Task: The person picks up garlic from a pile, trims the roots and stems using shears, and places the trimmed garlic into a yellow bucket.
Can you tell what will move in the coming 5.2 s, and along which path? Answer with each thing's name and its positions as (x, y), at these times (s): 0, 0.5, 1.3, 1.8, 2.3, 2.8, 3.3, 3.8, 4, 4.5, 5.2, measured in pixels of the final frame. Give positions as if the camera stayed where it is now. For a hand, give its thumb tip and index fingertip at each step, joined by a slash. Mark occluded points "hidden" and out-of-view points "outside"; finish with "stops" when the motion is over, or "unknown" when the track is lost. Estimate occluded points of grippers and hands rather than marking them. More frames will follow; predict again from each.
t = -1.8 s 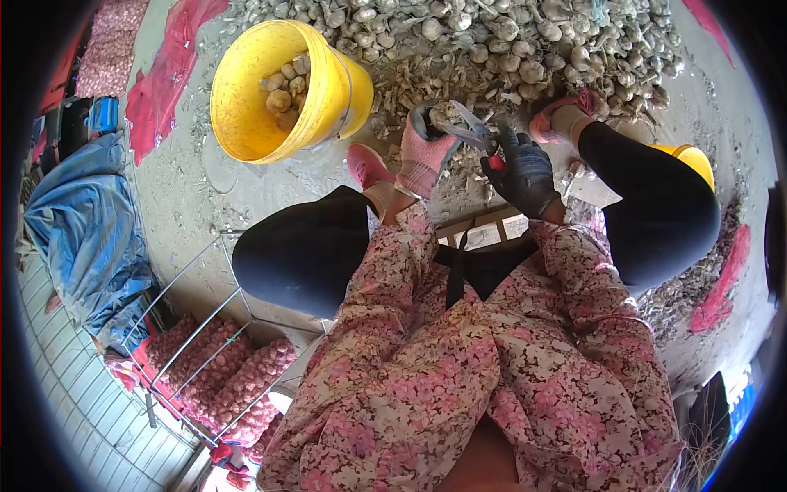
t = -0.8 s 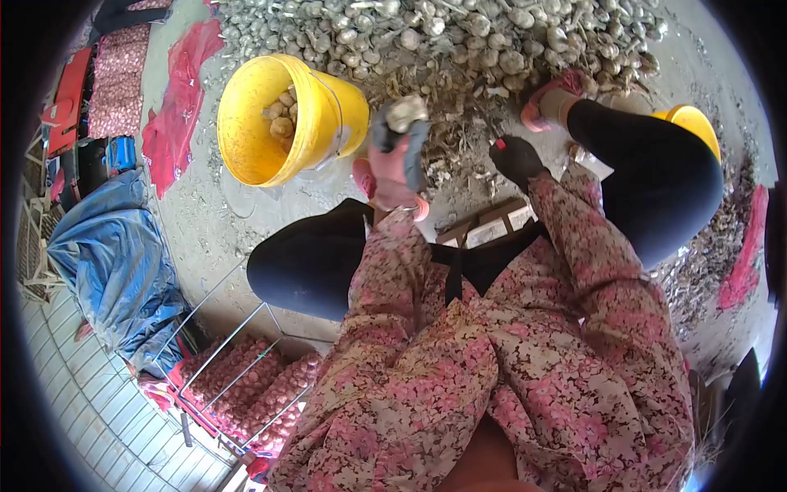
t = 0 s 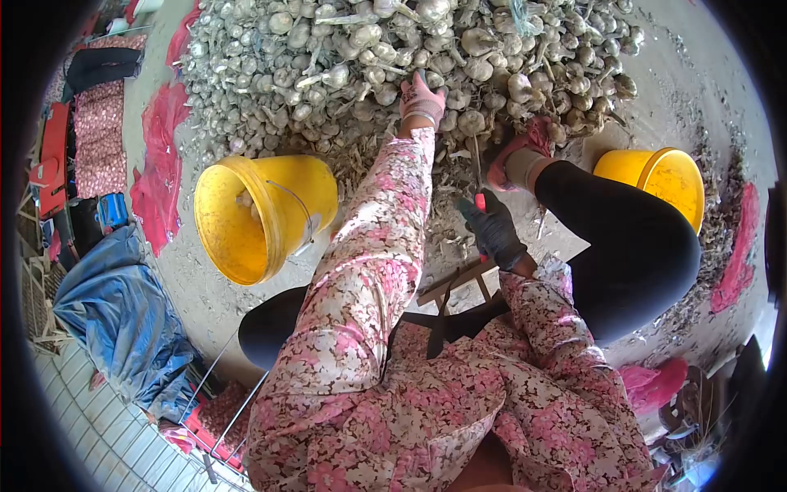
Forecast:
red-handled shears: (478, 184) (449, 185) (457, 205) (462, 217) (451, 194) (449, 203) (423, 230) (458, 224) (458, 210) (407, 107) (429, 224)
garlic bulb: hidden (415, 164) (438, 229) (240, 210) hidden hidden hidden hidden hidden hidden hidden
garlic bulb: hidden hidden hidden hidden (371, 112) (400, 187) (387, 212) (420, 232) (344, 217) hidden hidden
left hand: (444, 91)/(412, 72) (416, 182)/(416, 157) (439, 253)/(428, 216) (328, 166)/(330, 156) (359, 105)/(364, 115) (393, 186)/(404, 183) (402, 220)/(376, 203) (429, 249)/(410, 214) (350, 229)/(337, 201) (376, 196)/(381, 199) (376, 203)/(395, 198)
right hand: (461, 204)/(470, 198) (452, 213)/(474, 174) (455, 231)/(459, 225) (457, 204)/(440, 223) (440, 213)/(453, 197) (438, 225)/(444, 225) (437, 255)/(448, 214) (461, 229)/(467, 224) (450, 229)/(464, 224) (411, 124)/(422, 120) (428, 250)/(439, 235)

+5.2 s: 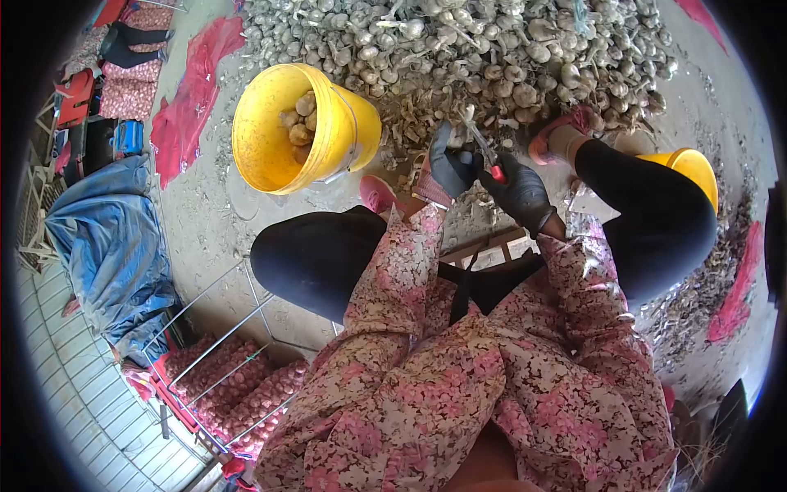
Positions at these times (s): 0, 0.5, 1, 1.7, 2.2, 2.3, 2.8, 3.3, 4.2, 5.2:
red-handled shears: (487, 153) (474, 172) (486, 163) (494, 187) (539, 170) (536, 163) (544, 133) (521, 124) (478, 156) (536, 155)
garlic bulb: (457, 139) (449, 172) (427, 144) (469, 178) (280, 126) (298, 122) hidden hidden hidden hidden
garlic bulb: hidden hidden hidden hidden hidden hidden hidden (499, 104) (452, 139) hidden
left hand: (442, 120)/(459, 122) (440, 152)/(454, 147) (442, 152)/(429, 134) (480, 198)/(473, 162) (364, 115)/(369, 102) (433, 103)/(434, 97) (515, 80)/(501, 59) (506, 118)/(492, 94) (467, 148)/(445, 125) (477, 90)/(472, 93)
right hand: (483, 177)/(492, 168) (467, 195)/(476, 176) (475, 183)/(482, 169) (499, 192)/(502, 186) (530, 158)/(515, 163) (518, 165)/(510, 171) (527, 141)/(534, 146) (520, 156)/(536, 138) (488, 188)/(505, 151) (515, 154)/(510, 160)

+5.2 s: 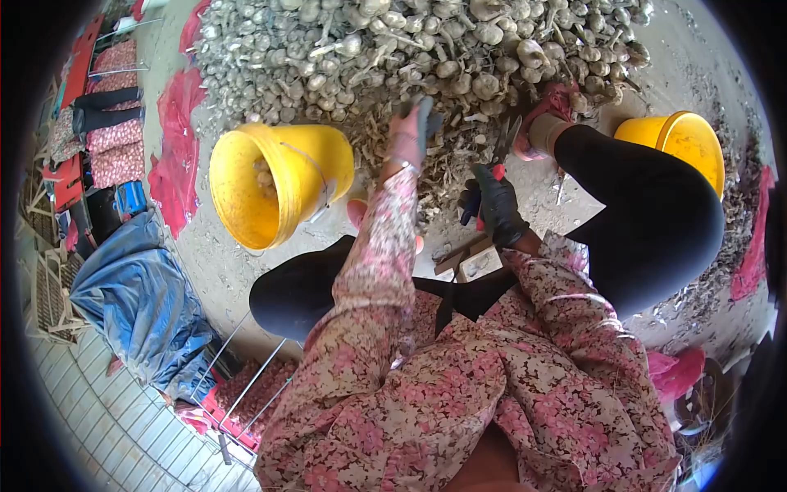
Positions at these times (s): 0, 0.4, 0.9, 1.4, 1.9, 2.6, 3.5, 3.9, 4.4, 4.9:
red-handled shears: (502, 160) (500, 146) (462, 171) (464, 177) (448, 187) (480, 182) (481, 142) (461, 176) (439, 189) (451, 191)
garlic bulb: hidden (462, 98) (424, 144) (393, 167) (416, 176) (257, 201) hidden hidden hidden hidden
garlic bulb: hidden hidden hidden hidden hidden hidden (455, 119) (425, 150) (404, 166) (420, 186)
left hand: (426, 100)/(425, 101) (464, 76)/(463, 82) (411, 147)/(428, 139) (407, 171)/(393, 157) (436, 188)/(421, 168) (295, 181)/(299, 160) (453, 133)/(445, 98) (401, 144)/(434, 132) (428, 180)/(392, 156) (433, 190)/(411, 173)
right hand: (477, 166)/(475, 170) (478, 155)/(480, 161) (451, 191)/(464, 172) (454, 202)/(463, 182) (457, 210)/(467, 179) (461, 190)/(464, 203) (468, 158)/(483, 155) (449, 195)/(454, 187) (448, 213)/(465, 171) (461, 208)/(466, 190)

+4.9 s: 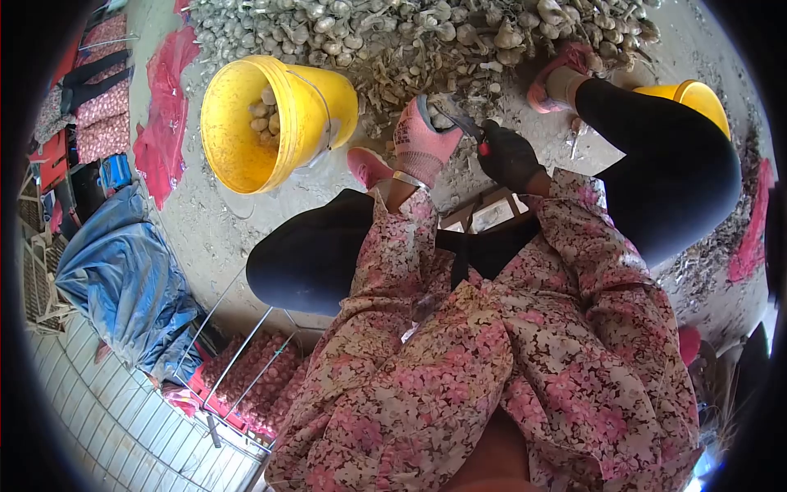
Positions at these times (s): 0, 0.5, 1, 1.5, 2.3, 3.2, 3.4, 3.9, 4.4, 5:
red-handled shears: (471, 129) (501, 120) (514, 101) (499, 98) (469, 118) (502, 109) (503, 106) (502, 97) (498, 93) (474, 100)
garlic bulb: (441, 117) (260, 97) hidden hidden hidden hidden hidden hidden hidden hidden
garlic bulb: hidden hidden hidden (483, 56) (428, 105) (410, 91) (267, 108) hidden hidden hidden
garlic bulb: hidden hidden hidden hidden hidden hidden hidden (454, 36) (471, 59) (427, 93)
left hand: (455, 123)/(432, 103) (310, 90)/(307, 75) (469, 36)/(470, 21) (487, 69)/(471, 43) (446, 125)/(430, 96) (423, 106)/(427, 93) (256, 125)/(264, 86) (468, 44)/(439, 34) (476, 83)/(465, 46) (431, 100)/(420, 71)
right hand: (482, 148)/(487, 130) (484, 129)/(484, 144) (494, 101)/(490, 113) (481, 109)/(482, 120) (484, 140)/(490, 98) (487, 123)/(489, 130) (485, 113)/(486, 124) (483, 103)/(486, 116) (487, 108)/(497, 106) (478, 128)/(491, 103)

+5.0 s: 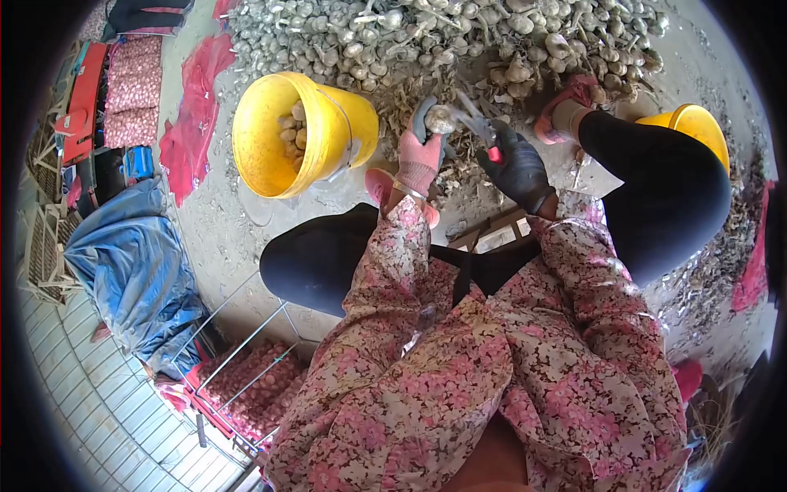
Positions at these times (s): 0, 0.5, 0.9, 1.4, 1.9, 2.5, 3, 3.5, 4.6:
red-handled shears: (481, 128) (475, 147) (498, 148) (503, 118) (513, 100) (484, 132) (485, 139) (487, 147) (495, 123)
garlic bulb: (439, 119) (451, 131) (423, 118) hidden hidden hidden hidden hidden hidden
garlic bulb: hidden hidden hidden hidden (459, 50) (454, 111) (495, 137) (447, 119) hidden
left hand: (442, 126)/(434, 99) (474, 146)/(454, 120) (438, 124)/(431, 109) (460, 45)/(451, 38) (462, 56)/(455, 54) (469, 124)/(450, 103) (507, 155)/(499, 122) (443, 126)/(450, 115) (467, 88)/(448, 67)
right hand: (483, 153)/(496, 131) (487, 174)/(496, 155) (498, 158)/(505, 159) (487, 135)/(489, 140) (503, 111)/(515, 106) (490, 161)/(503, 129) (495, 169)/(498, 166) (478, 163)/(479, 160) (485, 133)/(497, 132)

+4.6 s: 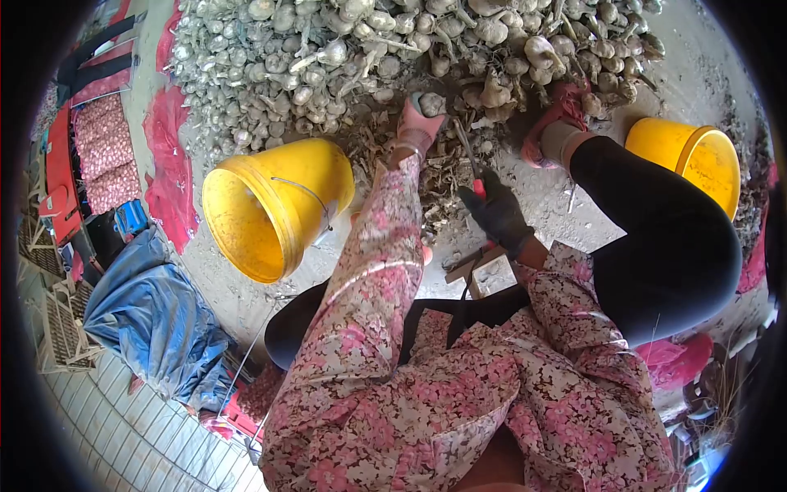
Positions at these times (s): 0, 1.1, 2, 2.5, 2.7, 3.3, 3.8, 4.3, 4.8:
red-handled shears: (475, 172) (495, 183) (476, 189) (478, 182) (466, 185) (458, 210) (460, 208) (457, 239) (478, 256)
garlic bulb: (432, 105) (410, 198) (250, 221) hidden hidden hidden hidden hidden hidden
garlic bulb: hidden hidden hidden hidden (389, 126) (429, 192) (425, 207) (423, 220) (250, 255)
left hand: (439, 117)/(413, 93) (419, 208)/(415, 192) (350, 146)/(353, 139) (400, 114)/(378, 103) (400, 132)/(391, 120) (436, 206)/(424, 180) (434, 213)/(427, 189) (423, 228)/(416, 208) (369, 157)/(378, 146)
right hand: (464, 190)/(478, 179) (484, 199)/(492, 194) (458, 201)/(458, 211) (457, 193)/(458, 200) (456, 197)/(472, 182) (469, 236)/(479, 199) (461, 222)/(467, 214) (450, 254)/(459, 232) (474, 228)/(457, 253)

